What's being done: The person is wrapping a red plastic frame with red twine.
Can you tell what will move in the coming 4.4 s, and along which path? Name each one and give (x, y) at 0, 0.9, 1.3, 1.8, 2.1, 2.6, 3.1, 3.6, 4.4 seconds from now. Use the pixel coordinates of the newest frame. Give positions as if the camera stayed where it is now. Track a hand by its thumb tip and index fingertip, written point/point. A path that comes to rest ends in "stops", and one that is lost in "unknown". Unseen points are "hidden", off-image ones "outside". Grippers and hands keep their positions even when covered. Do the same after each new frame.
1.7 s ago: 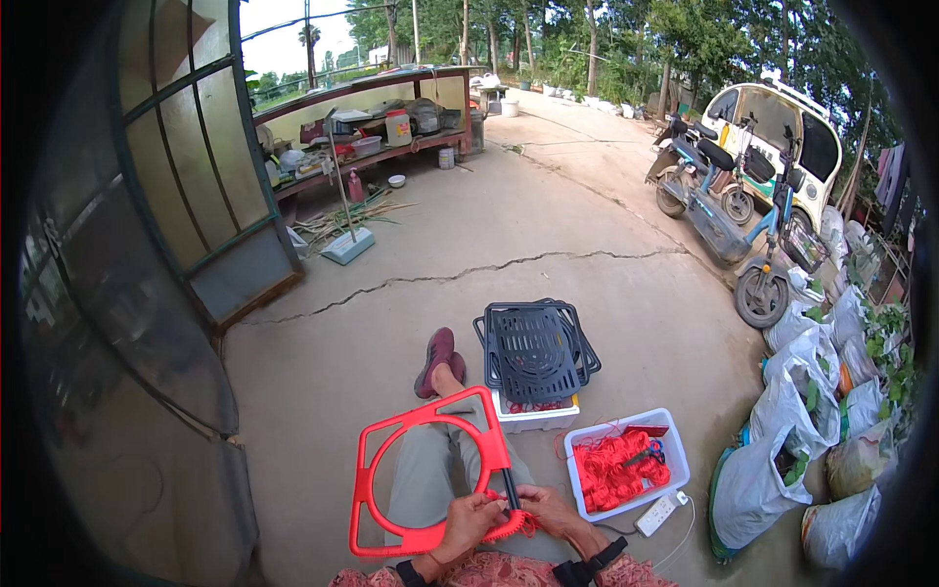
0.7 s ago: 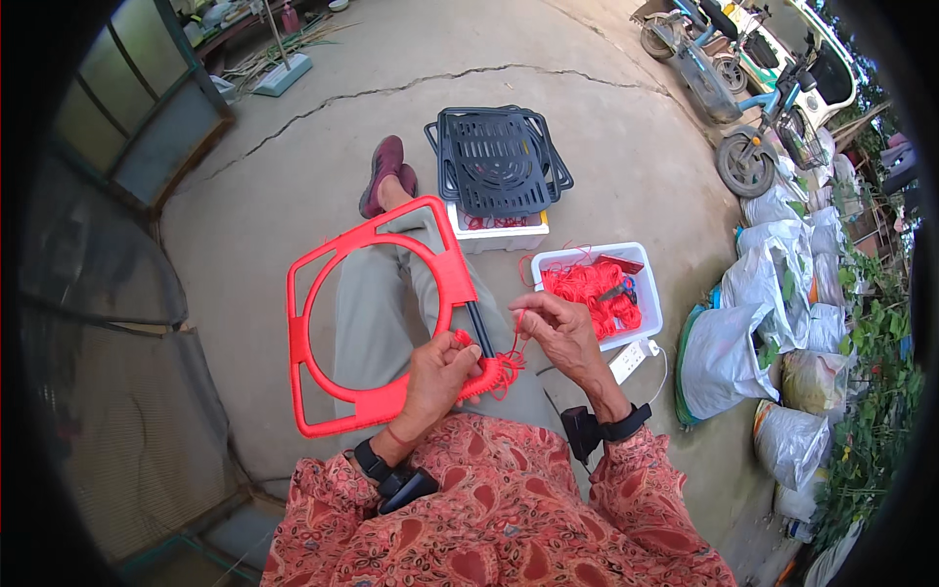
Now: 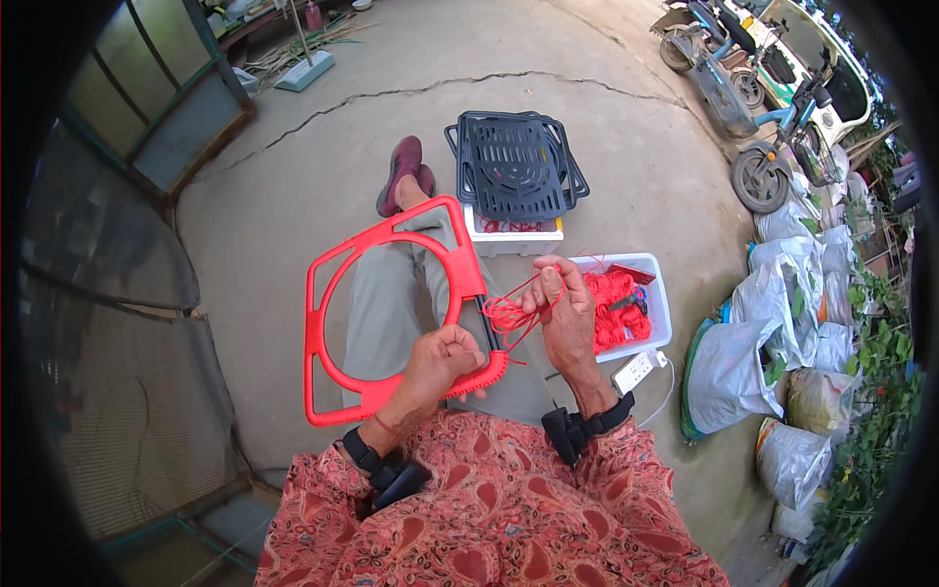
red twine-wrapped plastic frame: (399, 313) (394, 313) (393, 311) (397, 311) (396, 313) (402, 298) (473, 206) (457, 257) (470, 265)
small bundle of red twine: (518, 311) (581, 383) (557, 401) (561, 412) (561, 412) (558, 402) (560, 297) (545, 337) (549, 344)
left hand: (479, 353)/(480, 350) (496, 349)/(489, 362) (498, 368)/(490, 372) (503, 372)/(483, 368) (512, 340)/(509, 366) (516, 367)/(499, 392) (600, 362)/(578, 376) (534, 339)/(537, 355) (389, 192)/(412, 197)
right hand: (552, 269)/(537, 262) (569, 353)/(565, 345) (529, 360)/(537, 376) (548, 374)/(562, 389) (549, 374)/(561, 388) (545, 361)/(558, 378) (569, 265)/(551, 278) (507, 278)/(499, 296) (543, 279)/(530, 283)

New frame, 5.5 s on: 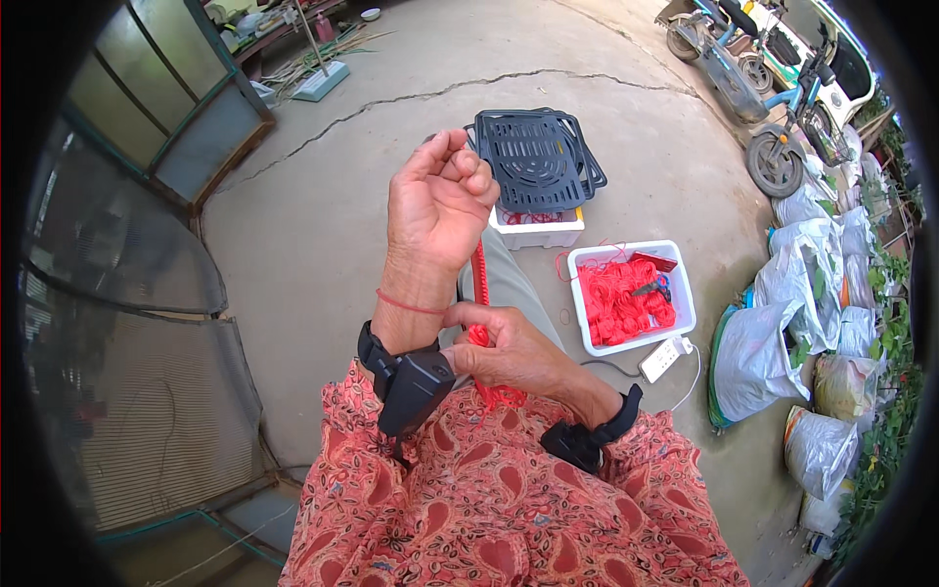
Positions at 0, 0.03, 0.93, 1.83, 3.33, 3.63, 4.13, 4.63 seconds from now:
small bundle of red twine: (478, 336) (476, 336) (469, 372) (449, 360) (531, 316) (585, 208) (439, 361) (425, 366)
left hand: (440, 135)/(458, 138) (436, 134)/(456, 137) (364, 105)/(453, 99) (597, 474)/(596, 458) (525, 312)/(539, 312) (531, 323)/(553, 325) (452, 110)/(487, 116) (433, 104)/(462, 106)
right hand: (443, 355)/(432, 332) (442, 358)/(431, 335) (428, 420)/(422, 384) (428, 406)/(418, 398) (442, 338)/(436, 324) (529, 198)/(519, 204) (396, 388)/(392, 364) (380, 385)/(389, 377)

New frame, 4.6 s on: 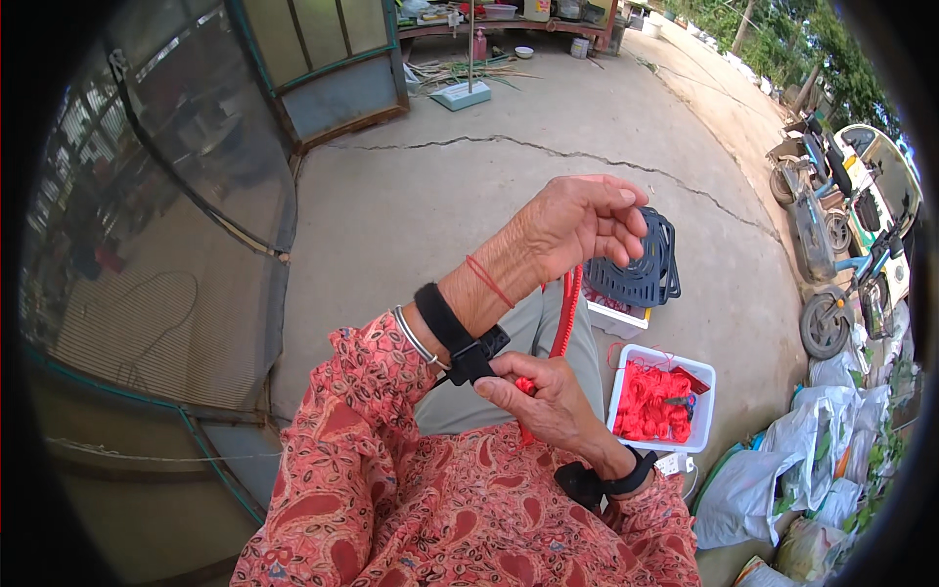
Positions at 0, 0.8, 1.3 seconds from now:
small bundle of red twine: (525, 386) (531, 389) (534, 365)
left hand: (626, 191)/(642, 202) (598, 225)/(591, 236) (576, 192)/(586, 209)
right hand: (482, 386)/(486, 383) (488, 402)/(494, 416) (499, 364)/(489, 366)

